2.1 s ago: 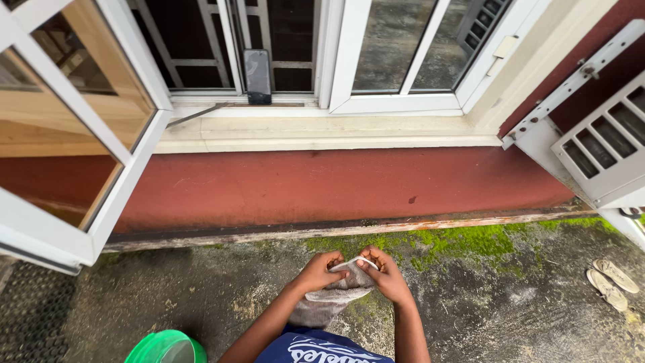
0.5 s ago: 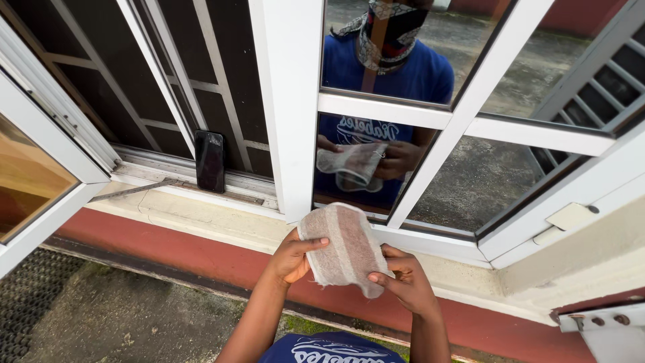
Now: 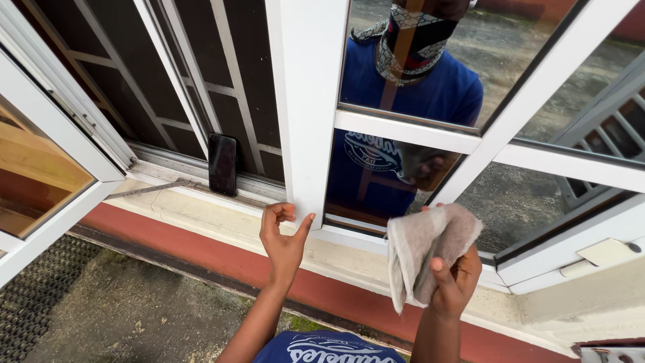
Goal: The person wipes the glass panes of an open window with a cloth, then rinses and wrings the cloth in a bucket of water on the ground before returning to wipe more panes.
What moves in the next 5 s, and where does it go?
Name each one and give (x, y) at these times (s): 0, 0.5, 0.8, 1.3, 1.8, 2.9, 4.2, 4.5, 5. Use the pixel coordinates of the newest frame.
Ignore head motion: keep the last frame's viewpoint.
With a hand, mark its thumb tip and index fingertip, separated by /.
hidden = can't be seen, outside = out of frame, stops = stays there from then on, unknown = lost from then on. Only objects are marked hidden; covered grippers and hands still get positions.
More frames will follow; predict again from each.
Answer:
white and brown striped cloth: (428, 250) (375, 212) (414, 174) (355, 173) (368, 218) (414, 193) (332, 282) (357, 265) (378, 210)
left hand: (312, 214)/(293, 207) (303, 205)/(286, 199) (298, 198)/(289, 203) (288, 195)/(288, 203) (287, 194)/(285, 204) (289, 194)/(287, 204) (295, 198)/(290, 207) stops
right hand: (433, 258)/(431, 223) (334, 212)/(367, 201) (362, 168)/(400, 161) (301, 192)/(328, 160) (349, 228)/(344, 225) (378, 192)/(398, 192) (341, 273)/(330, 282) (377, 254)/(363, 247) (369, 222)/(394, 207)

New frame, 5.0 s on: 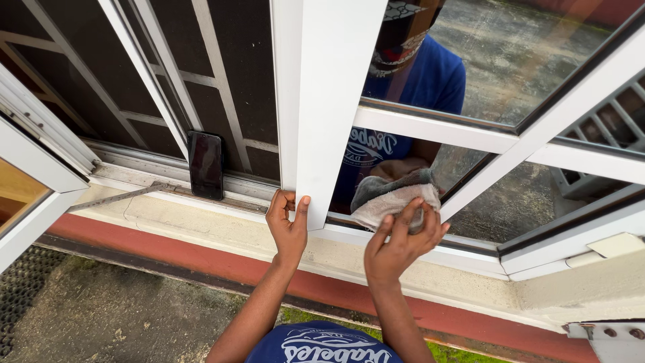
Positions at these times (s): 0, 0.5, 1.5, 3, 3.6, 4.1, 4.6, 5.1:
white and brown striped cloth: (397, 206) (394, 166) (372, 184) (349, 232) (335, 277) (347, 196) (327, 230) (349, 297)
right hand: (387, 219)/(414, 202) (347, 181)/(393, 156) (342, 195)/(349, 171) (345, 240)/(354, 223) (341, 285)/(331, 270) (353, 189)/(357, 172) (333, 235)/(333, 224) (356, 272)/(348, 263)

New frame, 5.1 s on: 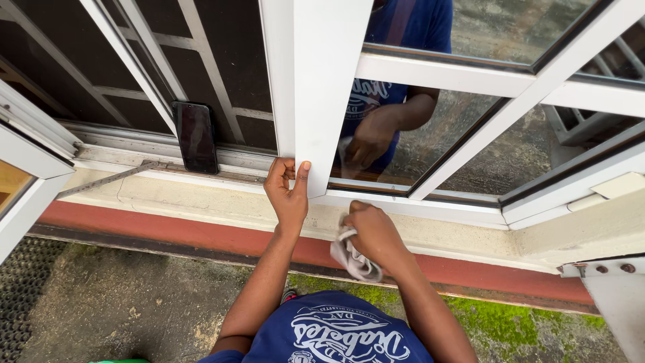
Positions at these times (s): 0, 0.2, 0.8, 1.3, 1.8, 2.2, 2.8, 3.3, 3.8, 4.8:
white and brown striped cloth: (354, 256) (365, 235) (350, 169) (411, 112) (373, 169) (441, 110) (357, 177) (363, 204) (386, 159) (407, 154)
left hand: (308, 163)/(303, 169) (308, 161)/(303, 169) (303, 158)/(299, 166) (303, 157)/(299, 165) (302, 159)/(298, 168) (304, 158)/(299, 166) (301, 158)/(299, 167) (303, 163)/(284, 155) (312, 159)/(301, 155) (308, 158)/(301, 162)
right hand: (359, 232)/(350, 224) (376, 238)/(360, 219) (336, 186)/(337, 167) (370, 121)/(417, 99) (358, 182)/(371, 165) (392, 118)/(453, 110) (349, 189)/(340, 179) (371, 203)/(367, 192) (406, 159)/(401, 148) (378, 160)/(427, 150)

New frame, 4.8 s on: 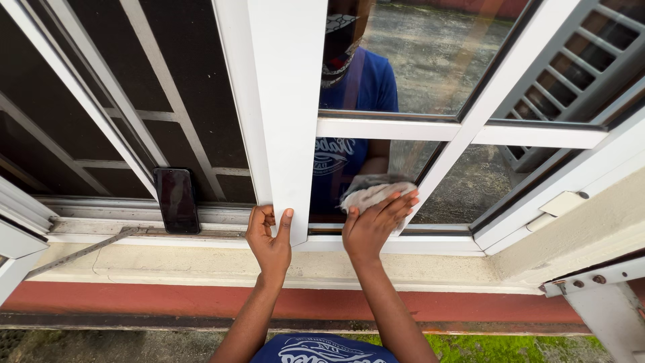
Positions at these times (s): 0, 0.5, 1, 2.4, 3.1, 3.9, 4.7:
white and brown striped cloth: (381, 200) (343, 196) (396, 163) (408, 203) (348, 195) (477, 210) (501, 164)
left hand: (291, 211)/(285, 214) (289, 211)/(282, 215) (293, 213)/(285, 212) (287, 215)/(279, 220) (296, 218)/(284, 218) (357, 226)/(329, 225) (439, 218)/(436, 208)
right hand: (355, 207)/(398, 194) (323, 207)/(324, 186) (377, 156)/(426, 142) (411, 204)/(424, 202) (333, 203)/(321, 194) (473, 213)/(496, 194) (489, 167)/(524, 142)

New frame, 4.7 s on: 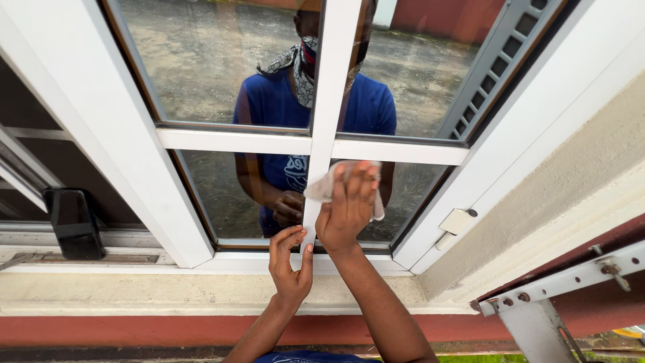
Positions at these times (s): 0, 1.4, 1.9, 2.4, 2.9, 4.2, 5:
white and brown striped cloth: (345, 188) (351, 300) (325, 339) (353, 252) (371, 221) (375, 231) (386, 200)
left hand: (309, 244)/(305, 233) (296, 245)/(298, 227) (294, 269)/(296, 250) (345, 256)/(335, 238) (319, 233)/(313, 223) (306, 221)/(310, 195) (306, 221)/(310, 197)
right hand: (336, 190)/(364, 164) (355, 298)/(340, 285) (349, 333)/(328, 316) (383, 256)/(389, 229) (346, 225)/(384, 220) (363, 235)/(376, 231) (374, 207)/(405, 189)

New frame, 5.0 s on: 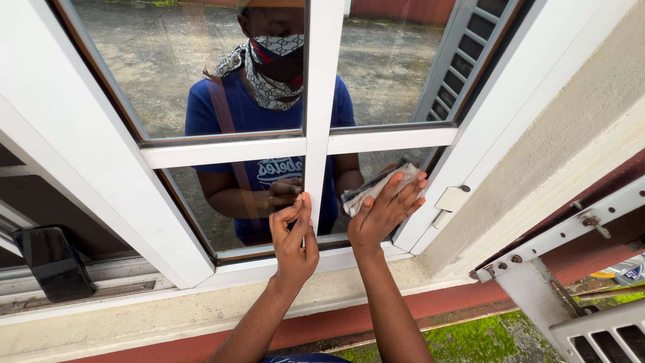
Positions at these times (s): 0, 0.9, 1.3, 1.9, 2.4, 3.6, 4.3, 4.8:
white and brown striped cloth: (383, 190) (347, 194) (363, 225) (392, 178) (318, 188) (149, 177) outside (117, 240)
left hand: (306, 222)/(308, 197) (304, 225)/(305, 198) (312, 225)/(306, 198) (311, 226)/(307, 197) (196, 252)/(195, 245) (139, 270)/(128, 267) (147, 272)/(129, 265) (81, 291)/(62, 298)
right hand: (372, 198)/(400, 176) (323, 210)/(324, 181) (346, 231)/(346, 211) (380, 187)/(406, 159) (303, 205)/(318, 171) (144, 185)/(119, 163) (3, 152)/outside (119, 269)/(52, 268)

